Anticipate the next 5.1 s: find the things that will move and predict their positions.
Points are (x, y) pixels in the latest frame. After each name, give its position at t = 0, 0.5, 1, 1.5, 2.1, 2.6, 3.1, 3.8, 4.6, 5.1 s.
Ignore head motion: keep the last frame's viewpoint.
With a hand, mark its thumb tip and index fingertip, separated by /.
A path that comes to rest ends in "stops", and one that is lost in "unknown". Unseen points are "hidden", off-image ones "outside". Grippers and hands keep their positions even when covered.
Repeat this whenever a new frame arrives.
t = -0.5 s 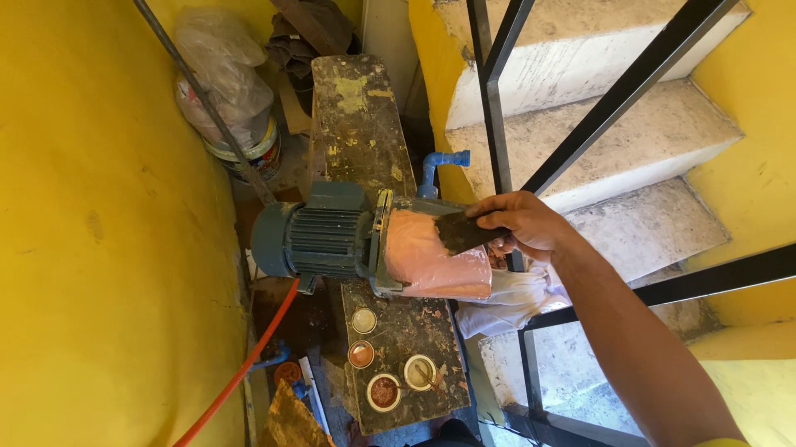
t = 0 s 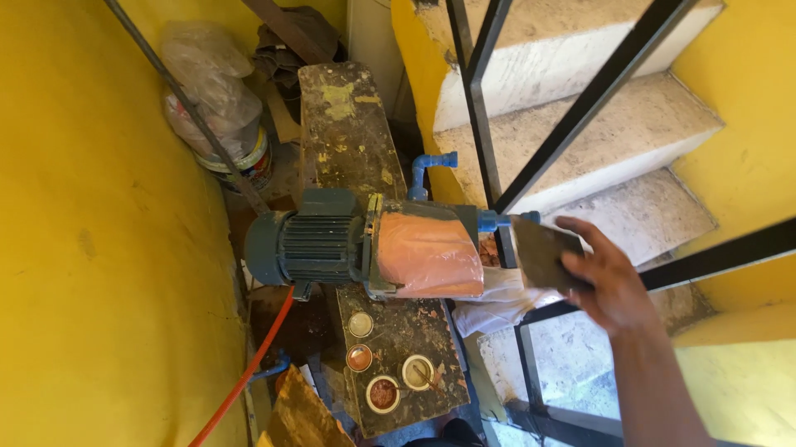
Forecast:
wide scraper with wooden grip: hidden (359, 400) outside outside outside outside (397, 445) (388, 437) (372, 437) outside
metal scraper with black grip: (549, 256) (549, 404) (560, 428) outside outside outside outside outside outside outside
right hand: (565, 259)/(557, 226) (566, 417)/(576, 402) (576, 440)/(578, 418) outside outside outside outside outside/(521, 437) outside outside/(548, 419)

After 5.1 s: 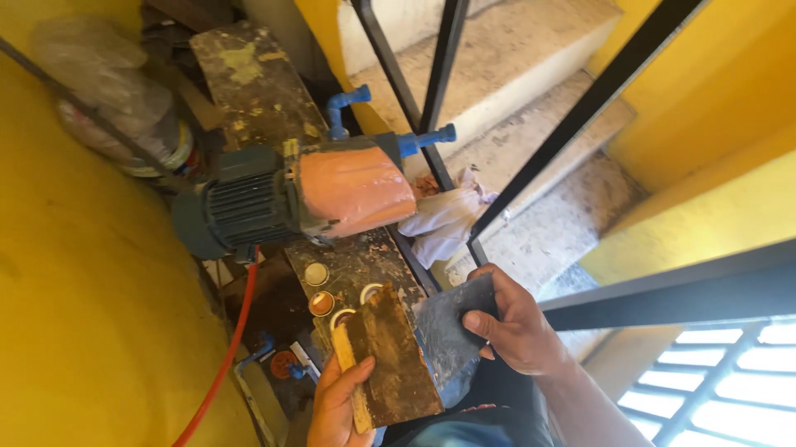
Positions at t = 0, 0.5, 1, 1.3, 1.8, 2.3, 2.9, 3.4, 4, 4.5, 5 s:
wide scraper with wooden grip: (386, 359) (387, 353) (378, 345) (377, 347) (407, 367) (417, 381) (407, 361) (358, 343) (359, 344) (355, 344) (387, 358)
metal scraper with black grip: (455, 325) (457, 338) (456, 394) (464, 374) (466, 319) (444, 320) (466, 338) (489, 356) (476, 341) (469, 343) (456, 317)
left hand: (368, 361)/(365, 326) (372, 355)/(368, 321) (366, 348)/(361, 318) (363, 351)/(356, 319) (387, 369)/(385, 336) (400, 370)/(401, 337) (395, 366)/(398, 333) (356, 357)/(315, 319) (365, 362)/(320, 324) (363, 361)/(329, 327) (387, 372)/(351, 332)
right hand: (470, 314)/(465, 292) (473, 340)/(479, 314) (479, 411)/(484, 402) (484, 395)/(495, 388) (477, 302)/(462, 269) (454, 309)/(441, 277) (473, 324)/(467, 294) (492, 393)/(496, 374) (467, 381)/(458, 354) (464, 376)/(452, 351) (464, 355)/(440, 331)

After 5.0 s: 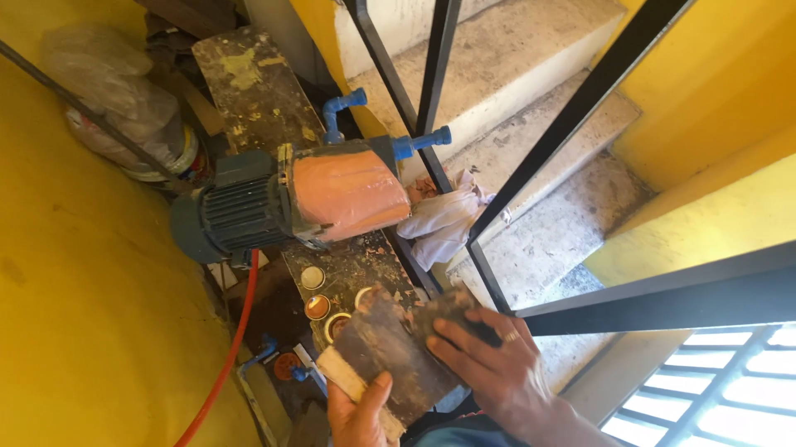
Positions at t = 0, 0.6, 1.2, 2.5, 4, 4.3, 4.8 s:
wide scraper with wooden grip: (386, 365) (383, 362) (364, 357) (385, 369) (359, 402) stops
metal scraper with black grip: (453, 325) (446, 326) (446, 350) (413, 326) (445, 278) (446, 280) (464, 286)
left hand: (385, 380)/(350, 338) (382, 379)/(350, 339) (370, 378)/(339, 342) (390, 380)/(361, 340) (360, 415)/(332, 386) (359, 419)/(331, 390) (361, 413)/(332, 382)
right hand: (461, 365)/(436, 340) (449, 364)/(431, 341) (447, 381)/(429, 358) (429, 359)/(400, 333) (441, 276)/(437, 262) (441, 279)/(438, 263) (465, 283)/(464, 272)

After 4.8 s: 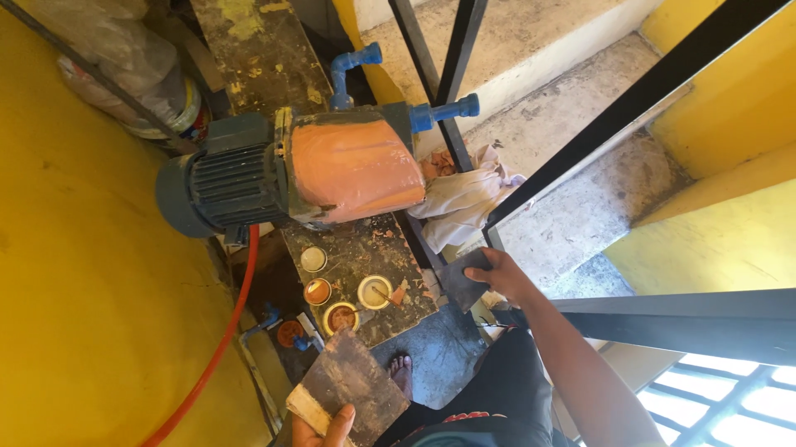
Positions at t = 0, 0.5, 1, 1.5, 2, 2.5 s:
wide scraper with wooden grip: (347, 394) (357, 365) (350, 339) (345, 339) (349, 338) (363, 336)
metal scraper with black grip: (465, 278) (480, 307) (454, 356) (441, 349) (426, 340) (430, 320)
left hand: (348, 407)/(321, 372) (357, 381)/(327, 346) (359, 359)/(322, 333) (357, 359)/(331, 329) (359, 357)/(336, 324) (369, 357)/(349, 324)
right hand: (466, 276)/(466, 263) (488, 319)/(490, 302) (469, 399)/(442, 362) (453, 389)/(420, 342) (441, 384)/(406, 344) (440, 366)/(401, 327)

